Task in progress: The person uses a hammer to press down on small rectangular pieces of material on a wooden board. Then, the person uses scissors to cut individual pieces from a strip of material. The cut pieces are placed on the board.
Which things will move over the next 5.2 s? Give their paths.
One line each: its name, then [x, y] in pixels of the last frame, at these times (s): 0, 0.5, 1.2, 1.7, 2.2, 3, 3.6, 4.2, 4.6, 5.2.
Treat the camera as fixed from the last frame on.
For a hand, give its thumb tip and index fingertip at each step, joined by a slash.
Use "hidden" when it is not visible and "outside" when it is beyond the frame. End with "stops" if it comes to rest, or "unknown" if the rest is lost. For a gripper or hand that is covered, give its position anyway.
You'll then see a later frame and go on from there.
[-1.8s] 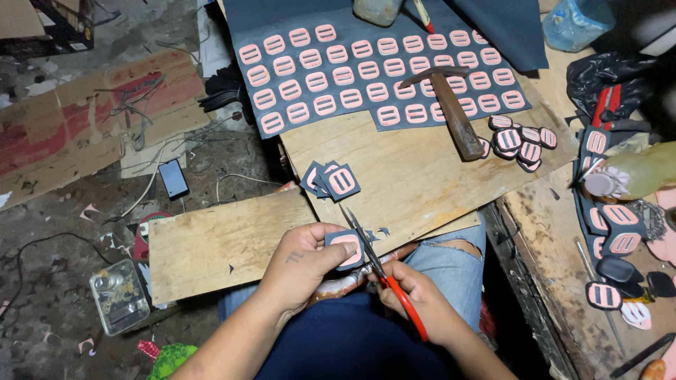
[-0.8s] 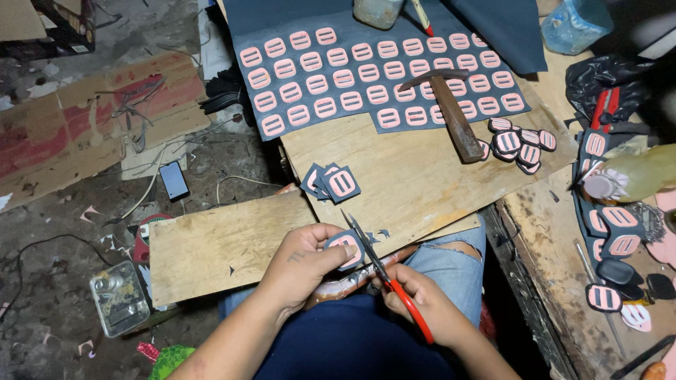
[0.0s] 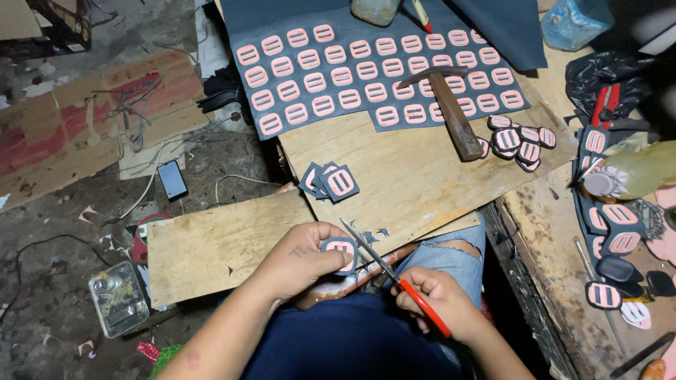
red-handled scissors: [396, 279] [409, 263] [396, 258] [387, 258] [390, 258] [392, 266] [392, 263] [398, 270] [391, 267] [397, 274]
pink buckle on dark backing: [339, 254] [363, 168] stops
pink buckle on dark backing: [340, 183] [341, 181] [326, 171] [357, 218] [361, 223] [358, 227] [364, 228] [356, 227] [360, 233] [352, 237]
left hand: [348, 256]/[353, 247] [346, 193]/[335, 160] [336, 174]/[328, 165] [363, 217]/[360, 207] [365, 222]/[362, 212] [366, 231]/[371, 234] [369, 232]/[378, 234] [361, 233]/[366, 226] [364, 235]/[372, 231] [355, 239]/[367, 238]
right hand: [398, 297]/[397, 295] [407, 277]/[399, 277] [394, 272]/[385, 270] [382, 272]/[373, 260] [388, 272]/[377, 266] [388, 283]/[377, 272] [387, 278]/[375, 263] [395, 286]/[389, 282] [388, 284]/[379, 273] [396, 291]/[388, 284]

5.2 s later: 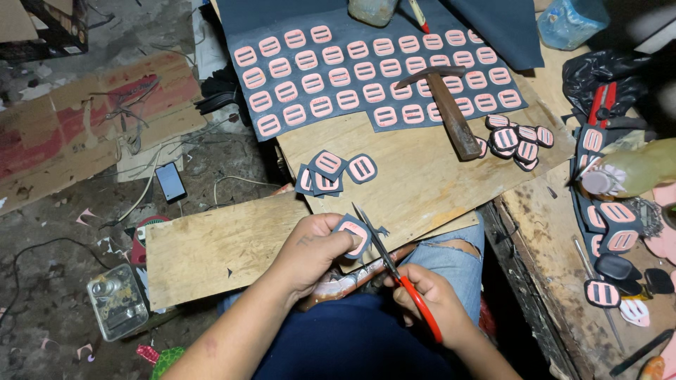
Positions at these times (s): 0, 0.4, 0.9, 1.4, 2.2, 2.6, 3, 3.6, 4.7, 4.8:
red-handled scissors: [397, 274] [401, 274] [394, 270] [413, 259] [394, 260] [389, 260] [394, 266] [395, 268] stops
pink buckle on dark backing: [352, 237] [354, 241] [358, 238] [358, 213] [365, 166] stops
pink buckle on dark backing: [327, 164] [327, 164] [327, 164] [327, 164] [342, 199] [360, 225] [354, 225] [351, 228] [357, 236] [356, 236]
left hand: [355, 240]/[366, 239] [359, 241]/[362, 232] [363, 239]/[371, 234] [368, 213]/[366, 195] [346, 199]/[345, 187] [363, 226]/[364, 213] [357, 226]/[359, 208] [356, 227]/[362, 217] [356, 240]/[358, 226] [355, 240]/[358, 225]
right hand: [395, 291]/[388, 284] [397, 292]/[390, 281] [391, 286]/[382, 276] [410, 274]/[403, 274] [388, 276]/[381, 267] [381, 274]/[376, 265] [391, 282]/[383, 275] [390, 284]/[383, 274] [395, 288]/[385, 277] [394, 288]/[385, 280]

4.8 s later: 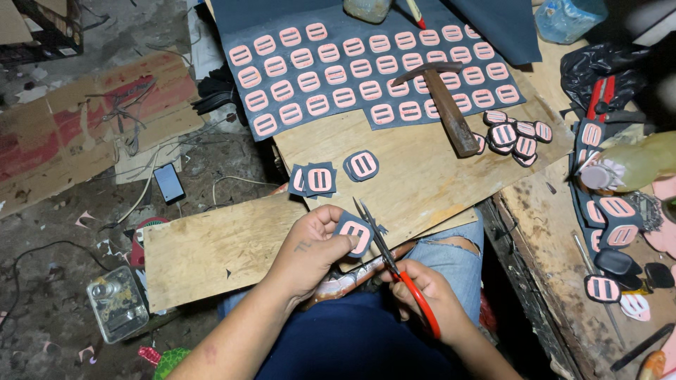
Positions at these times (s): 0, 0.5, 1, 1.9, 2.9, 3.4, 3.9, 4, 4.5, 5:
red-handled scissors: [396, 270] [392, 268] [394, 265] [397, 269] [393, 269] [396, 270] [412, 256] [415, 251] [399, 256] [384, 260]
pink buckle on dark backing: [354, 235] [357, 237] [355, 232] [353, 229] [350, 232] [349, 235] [354, 216] [368, 187] [365, 179] [365, 179]
pink buckle on dark backing: [319, 179] [319, 179] [319, 179] [319, 179] [319, 179] [319, 179] [319, 179] [320, 180] [322, 180] [347, 224]
left hand: [353, 239]/[357, 224] [356, 239]/[362, 217] [355, 232]/[351, 208] [349, 227]/[342, 203] [352, 231]/[342, 207] [354, 233]/[345, 205] [363, 217]/[356, 193] [361, 185]/[352, 160] [329, 190]/[322, 171] [354, 219]/[348, 208]
right hand: [394, 286]/[384, 278] [387, 283]/[380, 271] [392, 281]/[381, 272] [395, 285]/[387, 279] [392, 286]/[384, 277] [396, 286]/[388, 280] [410, 272]/[403, 273] [412, 267]/[404, 268] [396, 272]/[388, 267] [378, 274]/[371, 264]

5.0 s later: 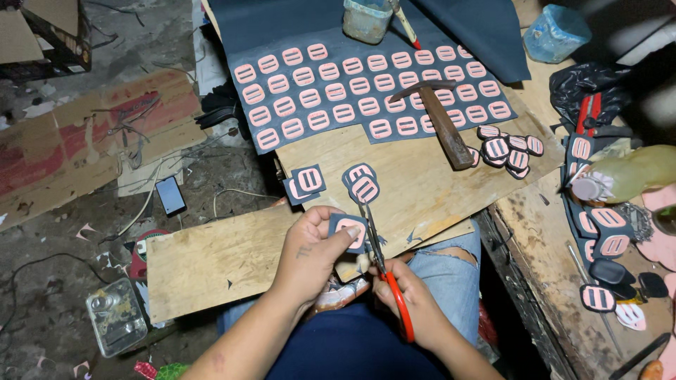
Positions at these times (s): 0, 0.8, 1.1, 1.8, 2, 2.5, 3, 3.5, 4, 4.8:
red-handled scissors: [383, 270] [418, 219] [425, 205] stops
pink buckle on dark backing: [348, 233] [345, 234] [350, 236] [364, 240] [367, 252] [357, 237] [354, 248] [357, 244] [363, 247] [363, 250]
pink slotted buckle: hidden hidden hidden hidden [381, 238] [376, 247] [384, 261] [372, 248] hidden hidden
left hand: [354, 229]/[348, 219] [323, 222]/[336, 223] [332, 226]/[341, 228] [357, 249]/[366, 254] [359, 254]/[368, 259] [344, 242]/[349, 240] [343, 244]/[351, 230] [347, 250]/[356, 229] [351, 249]/[360, 232] [349, 253]/[360, 236]
right hand: [377, 285]/[371, 275] [413, 245]/[440, 227] [423, 229]/[447, 206] [373, 256]/[371, 241] [395, 243]/[387, 241] [382, 265]/[388, 246] [394, 262]/[397, 249] [387, 253]/[390, 248] [381, 254]/[381, 251] [380, 256]/[381, 253]

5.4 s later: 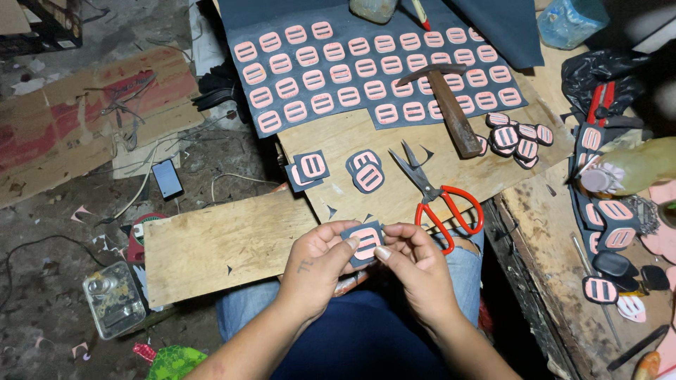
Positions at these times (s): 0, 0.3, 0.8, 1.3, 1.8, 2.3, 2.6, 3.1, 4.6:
red-handled scissors: [431, 193] [431, 193] [431, 193] [431, 193] [431, 194] [431, 222] [387, 253] [385, 250] [394, 266]
pink buckle on dark backing: [364, 244] [370, 245] [379, 252] [359, 241] [345, 240] [341, 226] [349, 224] [353, 225] [344, 228]
left hand: [355, 240]/[362, 230] [359, 244]/[360, 231] [365, 245]/[367, 233] [356, 243]/[358, 227] [347, 234]/[346, 226] [344, 222]/[343, 209] [351, 219]/[348, 205] [354, 219]/[354, 209] [346, 231]/[344, 211]
right hand: [381, 253]/[385, 235] [383, 253]/[384, 246] [395, 242]/[390, 239] [417, 229]/[426, 214] [435, 233]/[457, 201] [412, 257]/[413, 228] [381, 279]/[371, 255] [383, 273]/[372, 257] [396, 288]/[383, 274]

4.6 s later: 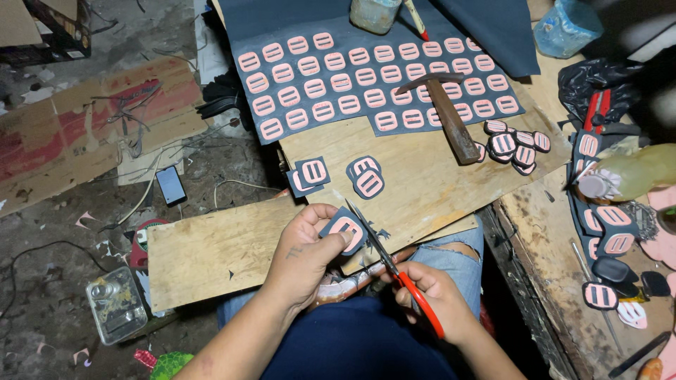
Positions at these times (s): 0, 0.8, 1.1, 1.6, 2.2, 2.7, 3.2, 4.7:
red-handled scissors: [394, 271] [389, 266] [393, 270] [389, 269] [401, 270] [441, 190] [437, 185] [432, 182]
wooden-handled hammer: [448, 114] [448, 114] [448, 114] [448, 114] [448, 114] [448, 114] [448, 114] [379, 208]
pink buckle on dark backing: [344, 232] [356, 244] [351, 235] [351, 238] [344, 239] [304, 237] [317, 214] [310, 174]
left hand: [346, 236]/[344, 216] [356, 249]/[362, 235] [349, 237]/[351, 219] [351, 241]/[353, 219] [347, 242]/[342, 216] [307, 234]/[299, 219] [320, 210]/[319, 179] [305, 174]/[305, 171]
right hand: [396, 294]/[384, 279] [393, 291]/[374, 271] [397, 288]/[382, 279] [390, 293]/[378, 271] [403, 288]/[396, 283] [447, 214]/[464, 194] [435, 202]/[448, 184] [368, 206]/[388, 195]

